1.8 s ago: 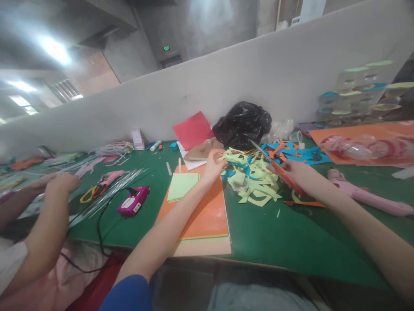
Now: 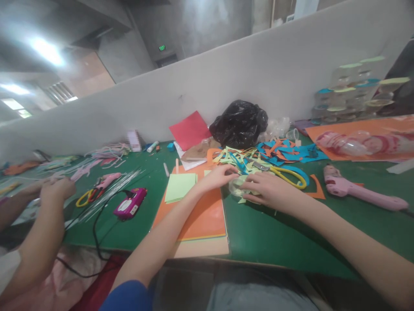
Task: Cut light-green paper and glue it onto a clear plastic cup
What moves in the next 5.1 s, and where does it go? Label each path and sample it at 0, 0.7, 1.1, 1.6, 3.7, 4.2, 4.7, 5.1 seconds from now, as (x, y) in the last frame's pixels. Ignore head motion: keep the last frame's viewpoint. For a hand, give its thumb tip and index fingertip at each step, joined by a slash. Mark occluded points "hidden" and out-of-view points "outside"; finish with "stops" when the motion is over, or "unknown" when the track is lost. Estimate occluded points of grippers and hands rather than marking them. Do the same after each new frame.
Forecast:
small clear plastic cup: (238, 186) (254, 168) (248, 188) hidden (260, 193) stops
light-green paper cutout: hidden hidden (232, 163) (225, 156) (234, 162) (242, 166) (244, 163) (270, 189)
pink hot glue gun: (349, 188) (349, 188) (349, 188) (349, 188) hidden (329, 176) (326, 178) (340, 172)
left hand: (239, 176)/(240, 175) (250, 183)/(245, 179) (232, 165)/(231, 166) (224, 158)/(224, 159) (236, 162)/(232, 165) (245, 167)/(241, 168) (245, 166)/(242, 167) (267, 202)/(264, 204)
right hand: (245, 196)/(242, 191) (260, 169)/(259, 173) (252, 190)/(256, 195) (246, 183)/(248, 184) unknown

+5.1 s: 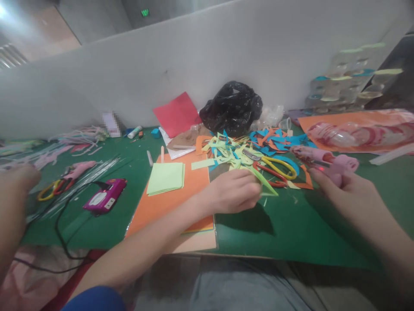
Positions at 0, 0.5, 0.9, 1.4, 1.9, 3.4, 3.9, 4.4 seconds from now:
light-green paper cutout: (262, 181) (256, 172) (255, 173) (242, 158) (268, 200) (222, 150) (225, 153) (280, 237)
pink hot glue gun: (331, 163) (327, 164) (326, 166) (320, 167) (326, 166) (304, 178) (292, 184) (290, 184)
left hand: (258, 196)/(254, 197) (250, 183)/(247, 188) (252, 186)/(248, 190) (242, 170)/(240, 174) (255, 212)/(253, 210) (221, 153)/(221, 158) (226, 156)/(223, 163) (279, 256)/(256, 243)
right hand: (312, 173)/(326, 190) (310, 175)/(318, 185) (307, 174)/(317, 184) (303, 178)/(316, 186) (306, 177)/(325, 191) (292, 190)/(298, 207) (281, 195)/(290, 205) (279, 196)/(291, 207)

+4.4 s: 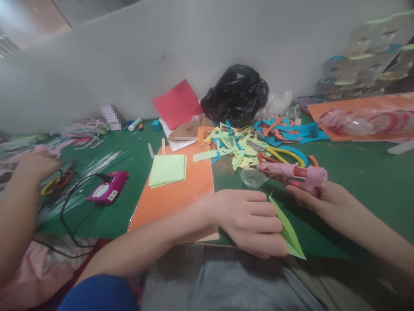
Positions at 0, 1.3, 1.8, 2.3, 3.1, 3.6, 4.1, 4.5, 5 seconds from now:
light-green paper cutout: (287, 230) (288, 207) (288, 203) (287, 203) (285, 200) stops
pink hot glue gun: (298, 175) hidden hidden hidden (303, 173) (327, 182) stops
left hand: (285, 249)/(261, 236) (289, 229)/(270, 217) (287, 226)/(271, 216) (286, 225)/(271, 214) (283, 217)/(273, 211) stops

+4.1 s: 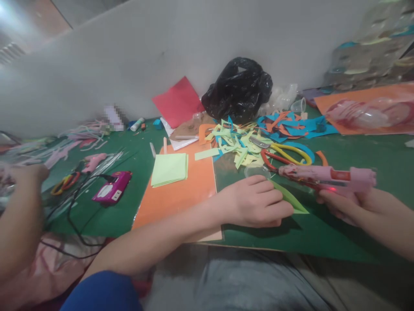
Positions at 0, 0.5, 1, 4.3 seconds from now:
light-green paper cutout: (290, 199) (290, 198) (290, 197) (306, 237)
left hand: (288, 217)/(278, 209) (289, 217)/(277, 209) (287, 216)/(276, 209) (302, 256)/(299, 248)

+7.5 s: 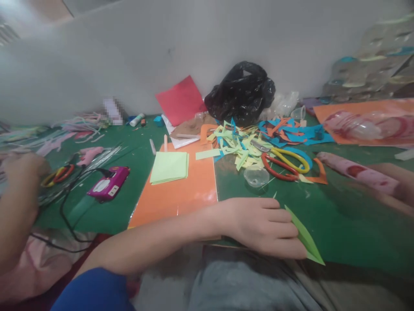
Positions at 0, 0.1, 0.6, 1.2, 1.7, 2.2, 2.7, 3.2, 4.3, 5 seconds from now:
light-green paper cutout: (304, 235) (305, 233) (303, 220) (293, 213) (298, 199) (297, 204) (307, 210) (281, 195) (256, 173) (256, 174)
left hand: (301, 255)/(283, 245) (302, 250)/(285, 244) (295, 231)/(280, 231) (284, 236)/(284, 230) (326, 241)/(298, 209) (283, 214)/(283, 217) (317, 243)/(301, 207) (257, 188)/(252, 205) (242, 171)/(232, 183) (242, 172)/(234, 184)

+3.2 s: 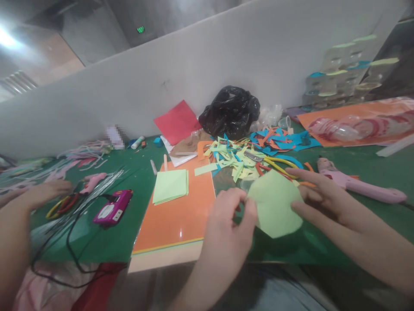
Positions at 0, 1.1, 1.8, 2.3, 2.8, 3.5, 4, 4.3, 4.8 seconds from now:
light-green paper cutout: (275, 204) (252, 184) (253, 185) (247, 185) stops
left hand: (252, 200)/(249, 216) (239, 183)/(231, 196) (239, 184)/(233, 197) (229, 178)/(231, 189) (218, 170)/(223, 176) (209, 165)/(206, 172) (223, 152)/(223, 158) (247, 171)/(236, 171) (245, 179)/(239, 170)
right hand: (290, 199)/(282, 176) (266, 177)/(262, 173) (266, 178)/(259, 176) (241, 205)/(238, 177) (242, 204)/(240, 173) (213, 300)/(195, 266) (280, 173)/(267, 164) (268, 168)/(275, 168) (270, 168)/(274, 167)

